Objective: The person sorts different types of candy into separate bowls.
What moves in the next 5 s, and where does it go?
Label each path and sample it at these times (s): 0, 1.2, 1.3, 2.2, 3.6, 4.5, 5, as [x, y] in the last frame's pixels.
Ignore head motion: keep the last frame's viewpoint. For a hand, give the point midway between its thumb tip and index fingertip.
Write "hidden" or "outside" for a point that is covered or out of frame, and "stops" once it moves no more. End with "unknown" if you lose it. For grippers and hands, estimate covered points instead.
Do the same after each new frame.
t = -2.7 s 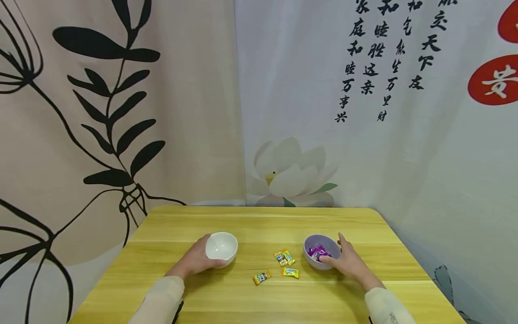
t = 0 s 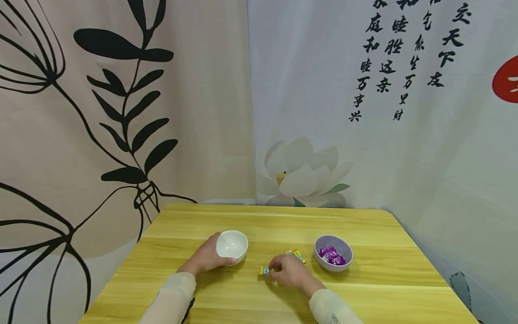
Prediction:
yellow wrapped candy: [265, 271] [237, 241] [235, 242] [231, 253] stops
yellow wrapped candy: [302, 273] [302, 273] [302, 273] hidden [300, 271] [283, 262] [269, 252]
right hand: [262, 272] [235, 242] [232, 242] [254, 243] [295, 272] [279, 264] [264, 254]

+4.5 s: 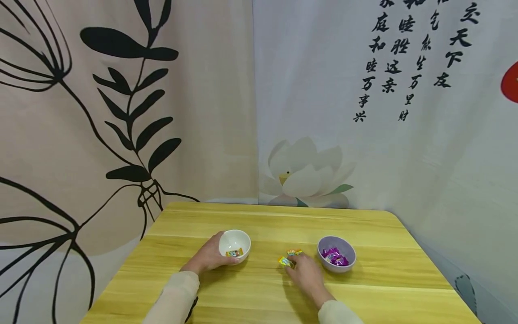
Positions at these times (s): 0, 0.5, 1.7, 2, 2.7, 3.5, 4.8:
yellow wrapped candy: [286, 262] [272, 252] [239, 238] [230, 253] stops
right hand: [282, 264] [267, 254] [236, 240] [234, 237] [271, 239] [294, 260] [290, 260]

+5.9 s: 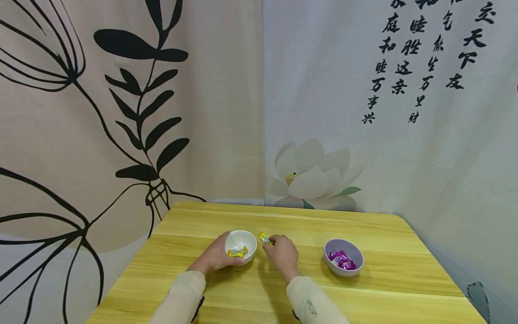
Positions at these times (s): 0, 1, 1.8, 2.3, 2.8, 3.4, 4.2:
yellow wrapped candy: [265, 238] [242, 251] stops
yellow wrapped candy: [295, 260] [295, 260] [295, 260] [290, 263] [289, 262] [287, 261] [276, 247]
right hand: [263, 242] [259, 236] [286, 250] [287, 261] [285, 264] [285, 264] [273, 249]

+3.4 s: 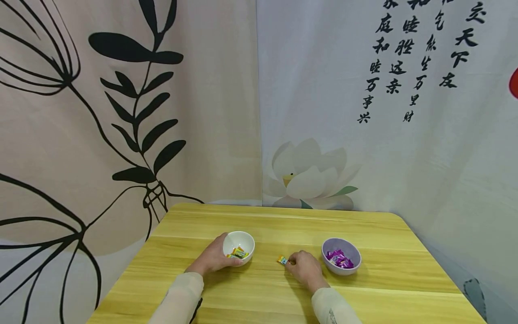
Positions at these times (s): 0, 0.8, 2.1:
yellow wrapped candy: [283, 261] [272, 247] [242, 237]
right hand: [282, 264] [270, 249] [242, 240]

